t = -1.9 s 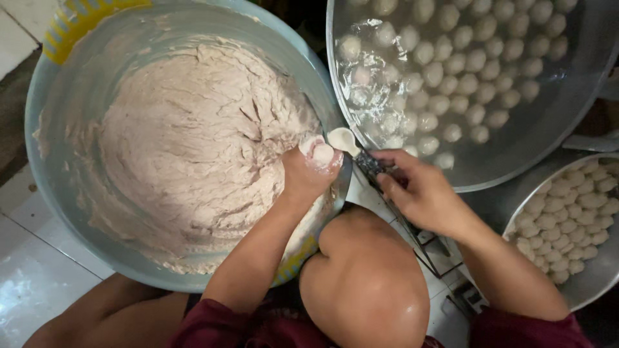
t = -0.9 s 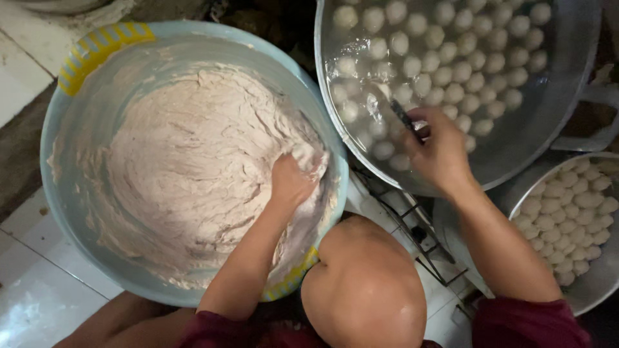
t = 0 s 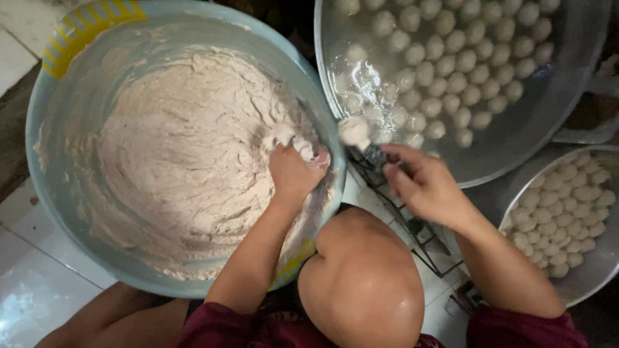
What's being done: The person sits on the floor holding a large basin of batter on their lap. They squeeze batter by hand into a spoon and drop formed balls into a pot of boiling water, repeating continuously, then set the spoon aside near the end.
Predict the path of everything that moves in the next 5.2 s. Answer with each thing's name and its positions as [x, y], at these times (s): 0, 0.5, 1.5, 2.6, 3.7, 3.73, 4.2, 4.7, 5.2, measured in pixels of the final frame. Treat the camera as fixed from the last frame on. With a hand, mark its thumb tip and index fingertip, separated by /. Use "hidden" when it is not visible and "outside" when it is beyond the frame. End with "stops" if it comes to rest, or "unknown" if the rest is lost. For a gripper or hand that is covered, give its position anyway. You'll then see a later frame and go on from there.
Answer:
white scoop spoon with black handle: [370, 151] [367, 154] [393, 128] [403, 127] [410, 87] [418, 89] [314, 135] [398, 207] [465, 264]
left hand: [323, 149]/[313, 149] [329, 150]/[319, 158] [324, 150]/[318, 154] [329, 153]/[322, 161] [303, 178]/[279, 173] [301, 179]/[277, 172] [289, 179]/[274, 170] [280, 173]/[261, 164] [271, 166]/[251, 156]
right hand: [390, 172]/[383, 152] [389, 177]/[382, 155] [410, 155]/[406, 131] [420, 152]/[418, 129] [409, 111]/[415, 81] [414, 111]/[418, 83] [317, 174]/[304, 125] outside [451, 269]/[472, 267]

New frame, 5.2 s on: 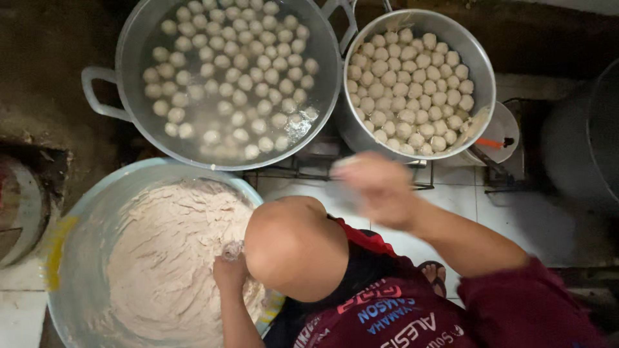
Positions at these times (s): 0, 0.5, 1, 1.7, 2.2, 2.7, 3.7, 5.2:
white scoop spoon with black handle: [344, 184] [479, 156] [467, 152] [307, 124] [299, 131] [266, 159] [243, 167] [245, 163]
left hand: [245, 245]/[230, 252] [237, 250]/[222, 242] [237, 251]/[226, 255] [125, 279]/[99, 305] [214, 187]/[193, 182] [237, 234]/[218, 239] [238, 243]/[221, 247] [237, 240]/[220, 245]
right hand: [346, 194]/[343, 182] [480, 146]/[484, 136] [459, 142]/[464, 134] [304, 130]/[309, 120] [288, 115]/[286, 122] [267, 177]/[263, 161] [250, 182]/[244, 168] [251, 176]/[245, 165]

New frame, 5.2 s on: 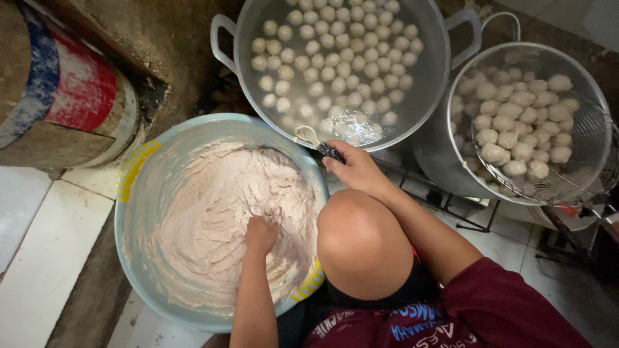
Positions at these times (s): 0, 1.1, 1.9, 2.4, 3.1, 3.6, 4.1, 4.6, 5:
white scoop spoon with black handle: [322, 148] [335, 134] [340, 150] [323, 186] [348, 151] [341, 168] [344, 168] [334, 182] [360, 118]
left hand: [281, 216]/[263, 215] [260, 206]/[235, 212] [301, 172]/[298, 177] [314, 191]/[305, 189] [310, 176]/[306, 187] [312, 185]/[295, 191] [313, 179]/[309, 192] [317, 183]/[305, 188] [313, 186]/[302, 192]
right hand: [325, 162]/[321, 150] [337, 144]/[338, 130] [359, 161]/[354, 150] [345, 187]/[332, 181] [363, 159]/[352, 143] [364, 174]/[350, 160] [364, 173]/[355, 160] [355, 186]/[342, 180] [373, 136]/[365, 117]

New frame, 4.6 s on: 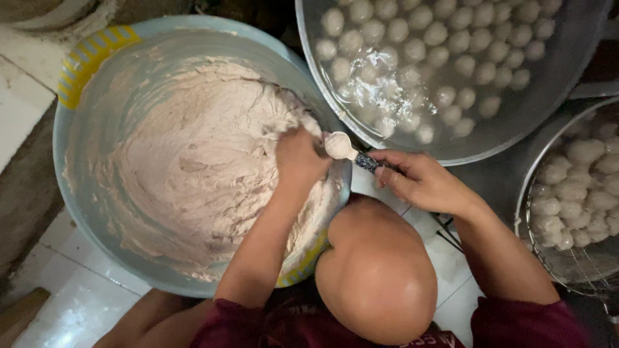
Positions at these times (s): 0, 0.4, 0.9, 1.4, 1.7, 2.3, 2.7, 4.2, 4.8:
white scoop spoon with black handle: [358, 158] [424, 90] [377, 144] [386, 138] [426, 106] [358, 161] [406, 96] [376, 149] [372, 150]
left hand: [332, 143]/[316, 143] [325, 144]/[310, 145] [335, 140]/[324, 142] [323, 139]/[301, 140] [325, 140]/[319, 146] [334, 147]/[325, 142] [324, 150]/[309, 143] [336, 145]/[325, 153] [321, 145]/[303, 132]
right hand: [381, 174]/[368, 158] [427, 120]/[430, 90] [397, 160]/[390, 140] [402, 159]/[395, 132] [430, 129]/[433, 100] [379, 176]/[365, 162] [419, 125]/[421, 100] [396, 163]/[392, 143] [394, 163]/[382, 145]

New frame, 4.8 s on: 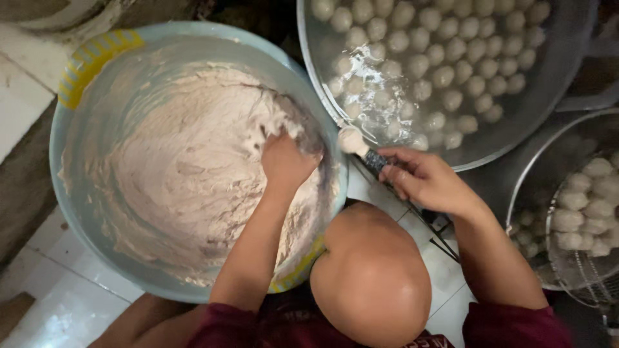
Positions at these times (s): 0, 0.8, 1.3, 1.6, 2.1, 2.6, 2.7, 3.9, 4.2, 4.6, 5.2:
white scoop spoon with black handle: [368, 157] [357, 158] [392, 128] [409, 124] [353, 168] [402, 84] [403, 82] [390, 97] [349, 153] [352, 152] [356, 154]
left hand: [319, 151]/[301, 138] [340, 157]/[331, 150] [323, 150]/[306, 148] [327, 148]/[318, 157] [328, 154]/[319, 152] [302, 167]/[282, 173] [314, 157]/[296, 155] [323, 146]/[316, 146] [332, 149]/[322, 145] [329, 152]/[309, 157] [331, 153]/[318, 153]
right hand: [390, 170]/[378, 152] [379, 178]/[375, 156] [407, 153]/[404, 131] [415, 145]/[411, 128] [375, 181]/[362, 169] [410, 114]/[416, 87] [409, 110]/[416, 85] [400, 119]/[395, 88] [371, 171]/[360, 144] [378, 165]/[362, 143] [380, 170]/[370, 147]

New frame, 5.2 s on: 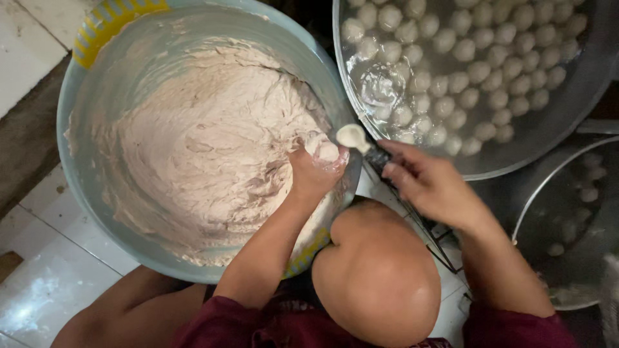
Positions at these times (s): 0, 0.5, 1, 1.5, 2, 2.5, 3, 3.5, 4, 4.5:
white scoop spoon with black handle: [370, 152] [366, 150] [418, 86] [362, 155] [390, 121] [374, 146] [370, 149] [401, 127] [359, 163] [400, 99]
left hand: [345, 148]/[331, 145] [330, 156]/[310, 153] [339, 141]/[330, 147] [346, 146]/[340, 143] [333, 158]/[320, 154] [344, 142]/[333, 146] [330, 153]/[319, 151] [345, 142]/[335, 150] [340, 149]/[334, 140] [334, 150]/[325, 149]
right hand: [393, 170]/[385, 146] [391, 165]/[377, 146] [423, 112]/[433, 89] [383, 174]/[377, 150] [406, 143]/[399, 122] [394, 167]/[389, 142] [395, 165]/[382, 145] [416, 151]/[413, 133] [384, 179]/[370, 159] [413, 125]/[417, 99]

